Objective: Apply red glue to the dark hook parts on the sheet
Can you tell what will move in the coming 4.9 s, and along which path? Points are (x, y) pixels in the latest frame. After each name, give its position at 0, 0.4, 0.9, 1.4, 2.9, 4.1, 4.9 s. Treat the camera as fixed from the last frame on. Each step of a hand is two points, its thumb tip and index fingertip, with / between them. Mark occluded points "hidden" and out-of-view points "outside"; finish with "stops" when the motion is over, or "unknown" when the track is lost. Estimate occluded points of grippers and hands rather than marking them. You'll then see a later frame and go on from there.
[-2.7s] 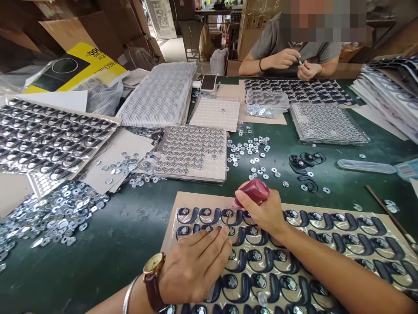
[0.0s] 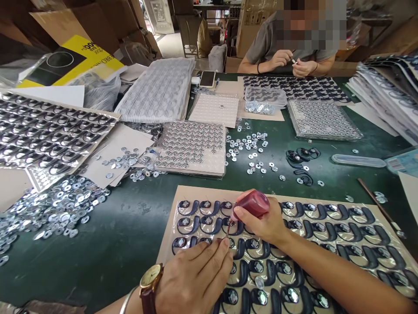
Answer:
red glue bottle: (251, 205) (252, 204) (256, 202) (257, 202) (259, 228) stops
thin applicator stick: (228, 232) (227, 232) (228, 232) (228, 232) (227, 257) stops
left hand: (217, 286)/(234, 259) (215, 285)/(232, 258) (215, 284)/(233, 258) (213, 278)/(232, 256) (214, 313)/(233, 286) outside/(233, 288) (204, 291)/(231, 278)
right hand: (235, 209)/(238, 205) (237, 205)/(240, 205) (241, 202)/(243, 205) (242, 201)/(243, 211) (241, 232)/(242, 228) (245, 226)/(245, 224) (244, 228)/(245, 230)

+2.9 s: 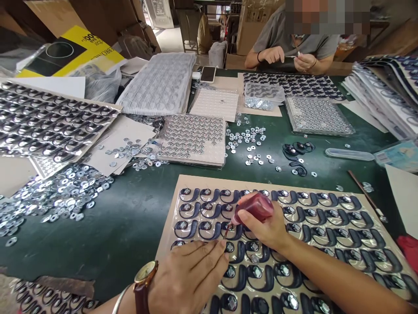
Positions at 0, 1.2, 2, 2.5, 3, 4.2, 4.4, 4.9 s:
red glue bottle: (255, 208) (258, 206) (256, 208) (251, 211) (264, 227) (258, 229) (260, 229) (262, 230)
thin applicator stick: (225, 235) (227, 234) (225, 234) (189, 262) (227, 263) stops
left hand: (213, 279)/(230, 258) (212, 286)/(230, 260) (204, 263)/(228, 250) (207, 247)/(221, 241) outside/(229, 290) outside/(233, 294) outside/(233, 293) outside/(232, 293)
right hand: (239, 213)/(240, 210) (242, 208)/(242, 207) (241, 209)/(242, 212) (233, 218)/(238, 213) (247, 230)/(248, 229) (242, 233)/(243, 228) stops

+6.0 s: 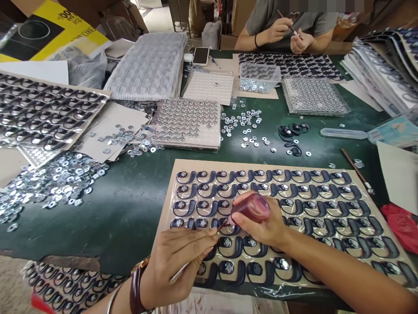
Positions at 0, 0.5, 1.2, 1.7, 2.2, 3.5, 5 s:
red glue bottle: (251, 208) (249, 205) (258, 229) (253, 231) (257, 223) (256, 234) (266, 273)
thin applicator stick: (182, 273) (189, 302) (224, 259) (225, 258) (225, 257) (177, 292) (226, 298)
left hand: (199, 252)/(217, 240) (197, 273)/(220, 260) outside/(226, 292) outside/(228, 291) outside/(226, 289) (200, 273)/(215, 264) outside
right hand: (233, 215)/(237, 212) (240, 225)/(242, 215) (239, 238)/(241, 227) (236, 239)/(237, 227) (240, 230)/(241, 223) (239, 242)/(241, 232) (246, 277)/(248, 265)

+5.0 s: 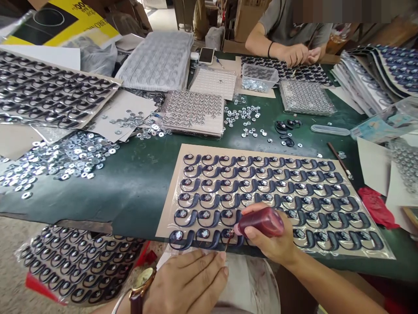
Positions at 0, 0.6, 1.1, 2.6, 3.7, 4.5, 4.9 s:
red glue bottle: (261, 222) (261, 221) (271, 221) (270, 236) (293, 187) (293, 182) (294, 181)
thin applicator stick: (227, 245) (227, 244) (228, 243) (185, 273) (253, 215) stops
left hand: (212, 293)/(228, 273) (211, 292)/(227, 271) (210, 289)/(228, 267) (206, 253)/(223, 247) (246, 249)/(257, 236) (247, 254)/(257, 241) (248, 252)/(256, 240)
right hand: (245, 227)/(246, 218) (245, 225)/(246, 218) (252, 222)/(251, 218) (241, 254)/(247, 225) (266, 201)/(266, 191) (266, 196)/(267, 191) (267, 194)/(268, 191)

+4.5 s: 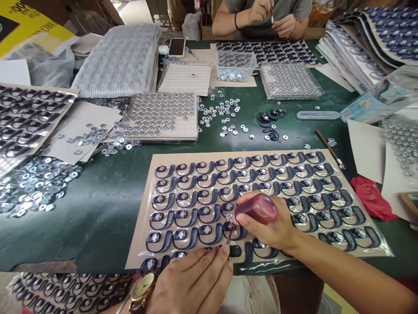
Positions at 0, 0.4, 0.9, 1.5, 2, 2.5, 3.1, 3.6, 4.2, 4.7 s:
red glue bottle: (256, 209) (258, 206) (264, 206) (262, 207) (259, 215) (248, 165) (240, 133) (252, 132) stops
thin applicator stick: (229, 238) (229, 239) (230, 237) (228, 236) (185, 258) (189, 273) (87, 312) (99, 295) (109, 306) hidden
small silver metal disc: (229, 216) (229, 216) (229, 216) (229, 216) (229, 216) (229, 216) (229, 216) (229, 216) (229, 216) (216, 281)
left hand: (217, 294)/(233, 268) (218, 291)/(232, 267) (216, 292)/(233, 266) (210, 282)/(229, 259) (206, 246)/(219, 239) (205, 258)/(222, 253) (124, 281)/(131, 267) (124, 276)/(134, 260) (119, 296)/(136, 275) (188, 312)/outside
right hand: (238, 215)/(240, 207) (240, 212)/(243, 207) (244, 209)/(246, 209) (243, 212)/(248, 213) (239, 227)/(242, 214) unknown

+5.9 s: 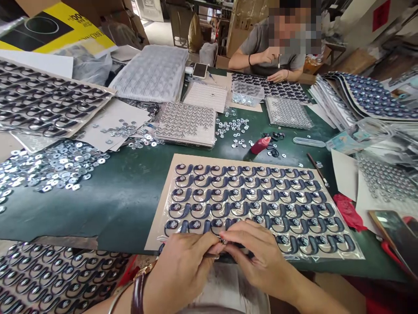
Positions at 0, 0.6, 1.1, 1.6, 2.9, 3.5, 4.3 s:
small silver metal disc: (222, 241) (244, 242) (242, 243) (240, 242) (242, 244) (243, 244) hidden
left hand: (215, 248)/(215, 257) (224, 261)/(225, 257) (230, 263)/(224, 268) (233, 259)/(228, 262) (228, 259)/(227, 255) stops
right hand: (230, 245)/(221, 237) (250, 246)/(239, 237) (250, 248)/(238, 237) (252, 247)/(244, 243) (252, 247)/(242, 237) (252, 246)/(245, 241) (252, 243)/(242, 244)

